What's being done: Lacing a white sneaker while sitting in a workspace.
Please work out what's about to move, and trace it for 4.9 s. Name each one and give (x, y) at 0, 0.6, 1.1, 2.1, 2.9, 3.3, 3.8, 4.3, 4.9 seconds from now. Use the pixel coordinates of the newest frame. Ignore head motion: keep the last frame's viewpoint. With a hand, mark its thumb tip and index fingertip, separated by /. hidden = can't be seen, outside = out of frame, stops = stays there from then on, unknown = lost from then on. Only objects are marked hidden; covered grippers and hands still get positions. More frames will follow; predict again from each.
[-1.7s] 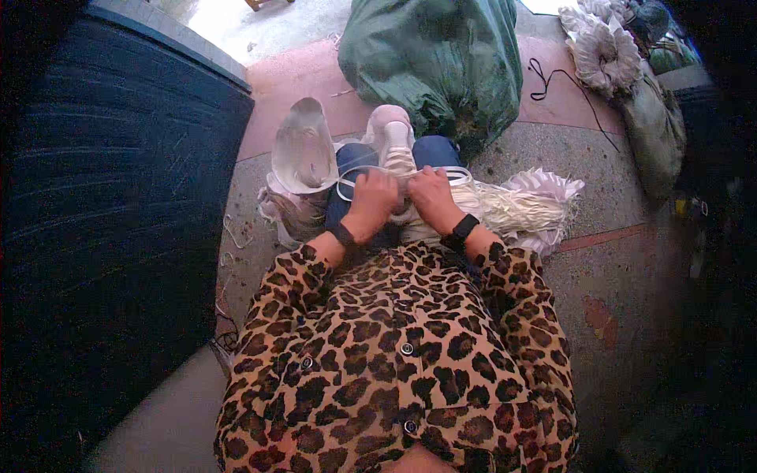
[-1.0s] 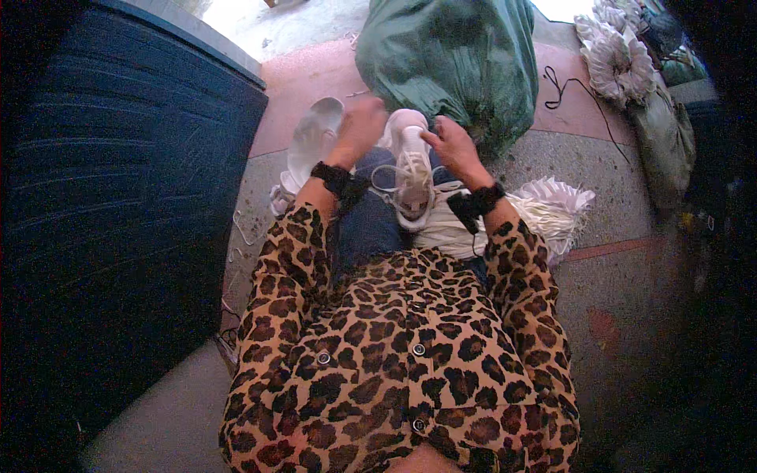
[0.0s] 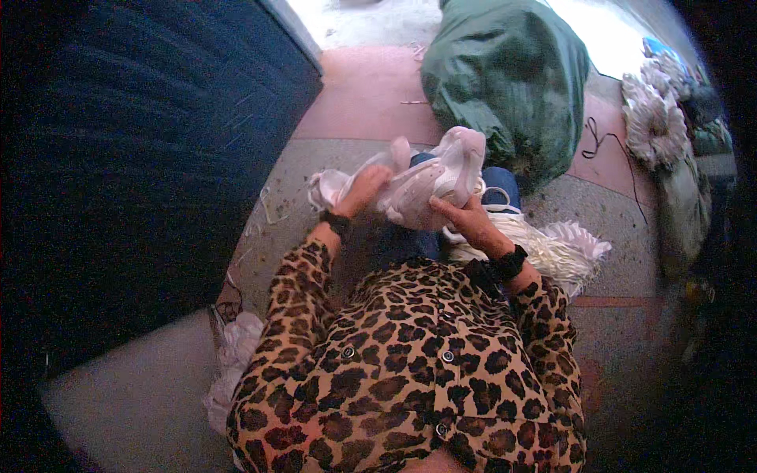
white and pink sneaker upper: (438, 183) (454, 183) hidden hidden hidden hidden hidden hidden hidden
white and pink sneaker upper: (381, 169) (382, 164) (479, 176) (460, 182) (456, 186) (456, 181) (462, 179) (461, 182) (456, 187)
flat white shoelace: (422, 175) (440, 166) hidden hidden hidden hidden hidden hidden hidden
flat white shoelace: hidden hidden hidden hidden (498, 222) (531, 193) (512, 206) (484, 204) (478, 186)
left hand: (386, 171)/(391, 174) (382, 166)/(380, 159) (456, 199)/(460, 188) (441, 222)/(440, 210) (446, 214)/(453, 203) (450, 218)/(453, 211) (464, 202)/(467, 213) (469, 219)/(462, 226) (458, 180)/(448, 171)
right hand: (433, 202)/(430, 193) (478, 196)/(469, 184) (499, 203)/(488, 199) (469, 210)/(477, 207) (482, 205)/(483, 205) (521, 146)/(516, 154) (464, 214)/(464, 218) (505, 165)/(497, 160) (479, 186)/(475, 187)

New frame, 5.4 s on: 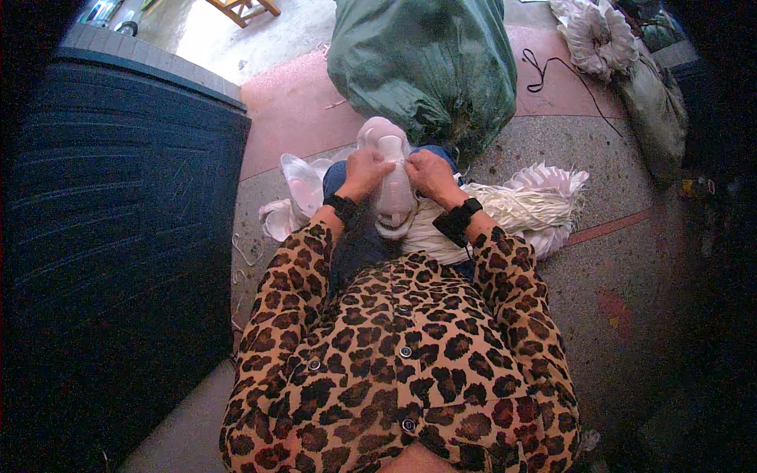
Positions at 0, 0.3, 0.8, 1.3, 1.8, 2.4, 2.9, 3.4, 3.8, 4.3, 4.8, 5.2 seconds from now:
flat white shoelace: (402, 162) (401, 161) (399, 161) (398, 153) (392, 161) (404, 164) (405, 175) (402, 161) (398, 161) (399, 164) (400, 159) (370, 170)
left hand: (392, 167)/(380, 166) (393, 166)/(381, 169) (388, 171)/(376, 155) (390, 163)/(392, 150) (141, 211)/(144, 213) (265, 158)/(266, 151) (394, 162)/(397, 171) (393, 166)/(394, 171) (391, 168)/(388, 165) (397, 172)/(390, 171) (396, 184)/(392, 187) (364, 179)/(367, 176)
right hand: (407, 166)/(410, 167) (406, 169)/(411, 170) (402, 165)/(398, 162) (401, 165)/(400, 153) (542, 158)/(537, 147) (542, 127)/(533, 120) (427, 169)/(427, 174) (415, 169)/(414, 166) (405, 166)/(407, 163) (407, 176)/(411, 167) (402, 183)/(397, 176) (386, 171)/(388, 165)

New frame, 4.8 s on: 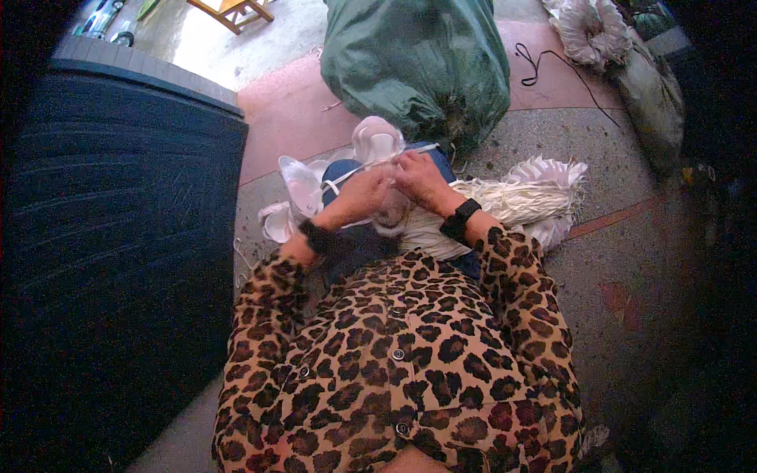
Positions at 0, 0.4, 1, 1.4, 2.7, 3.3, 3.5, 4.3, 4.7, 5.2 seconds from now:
flat white shoelace: (390, 158) (361, 171) (374, 159) (382, 157) (397, 176) (363, 159) (364, 160) (385, 161) (458, 118) (463, 96)
left hand: (387, 183)/(383, 187) (356, 179)/(359, 177) (369, 167)/(365, 168) (371, 165)/(370, 167) (424, 220)/(428, 218) (366, 173)/(366, 169) (366, 177)/(368, 169) (378, 156)/(374, 154) (382, 154)/(383, 148) (393, 161)/(396, 155)
right hand: (393, 183)/(389, 176) (378, 171)/(379, 165) (382, 157)/(389, 154) (386, 145)/(391, 155) (421, 161)/(411, 156) (371, 166)/(365, 167) (371, 168)/(368, 167) (393, 134)/(385, 135) (489, 8)/outside outside

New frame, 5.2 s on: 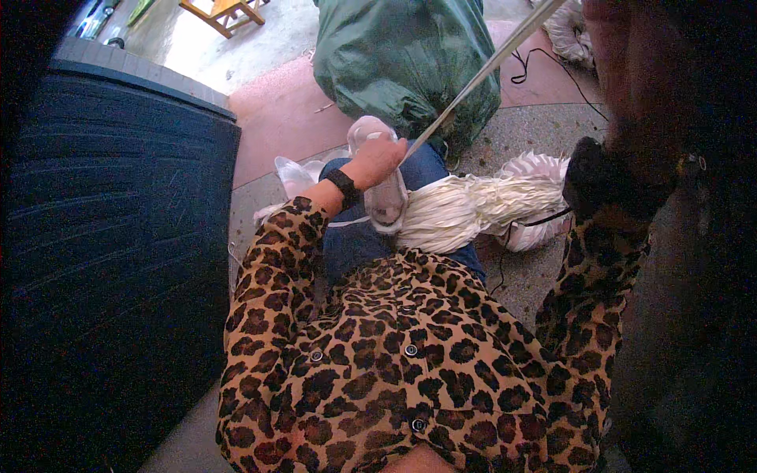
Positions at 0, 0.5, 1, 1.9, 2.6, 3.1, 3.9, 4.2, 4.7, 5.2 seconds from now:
flat white shoelace: (467, 89) (477, 87) (436, 81) (427, 143) (395, 168) (396, 169) (399, 174) (376, 99) (414, 94) outside
left hand: (392, 158)/(394, 152) (389, 150)/(394, 141) (405, 140)/(410, 132) (364, 154)/(350, 162) (370, 151)/(372, 160) (365, 152)/(362, 152) (385, 153)/(380, 153) (386, 149)/(384, 144) (353, 155)/(349, 157) (435, 140)/(441, 144)
right hand: outside outside outside (468, 91)/(454, 100) (388, 191)/(391, 190) (392, 209)/(396, 213) (396, 224)/(393, 220) (378, 5)/outside unknown

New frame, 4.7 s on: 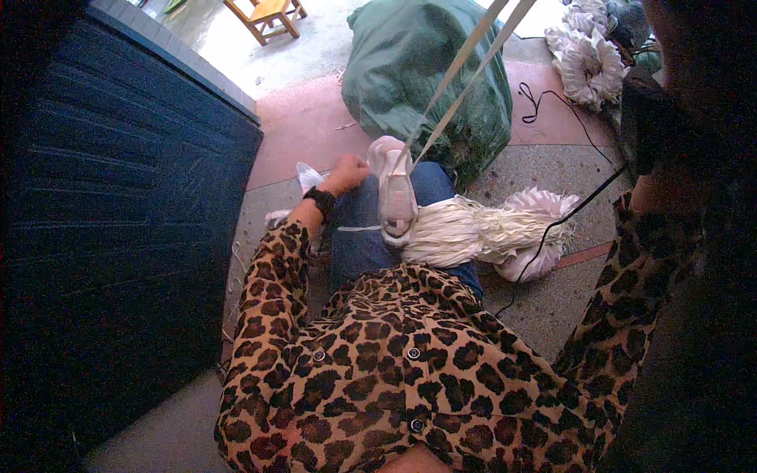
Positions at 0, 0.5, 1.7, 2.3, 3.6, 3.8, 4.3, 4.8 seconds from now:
flat white shoelace: (450, 95) outside (398, 179) (396, 177) (424, 177) (426, 172) (469, 132) (411, 178)
left hand: (371, 171)/(366, 174) (457, 151)/(461, 158) (378, 194)/(376, 193) (371, 188)/(370, 185) (407, 171)/(407, 161) (414, 175)/(415, 160) (399, 170)/(394, 177) (381, 177)/(383, 173)

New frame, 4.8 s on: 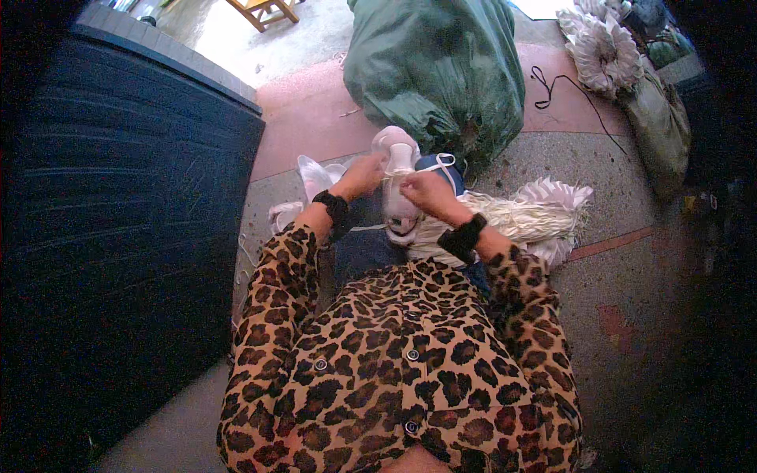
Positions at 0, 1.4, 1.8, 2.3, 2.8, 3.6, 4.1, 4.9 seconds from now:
flat white shoelace: (414, 171) (441, 135) (386, 170) (404, 173) (401, 174) (402, 173) (423, 167) (479, 167)
left hand: (384, 171)/(386, 166) (378, 161)/(380, 177) (180, 136)/(185, 136) (384, 192)/(384, 194) (376, 189)/(374, 190) (388, 201)/(382, 194) (404, 171)/(397, 170) (406, 163)/(402, 159)
right hand: (404, 191)/(405, 188) (619, 43)/(594, 31) (475, 162)/(471, 160) (427, 183)/(427, 184) (425, 190)/(425, 192) (416, 193)/(425, 192) (421, 189)/(418, 185) (664, 125)/(650, 127)

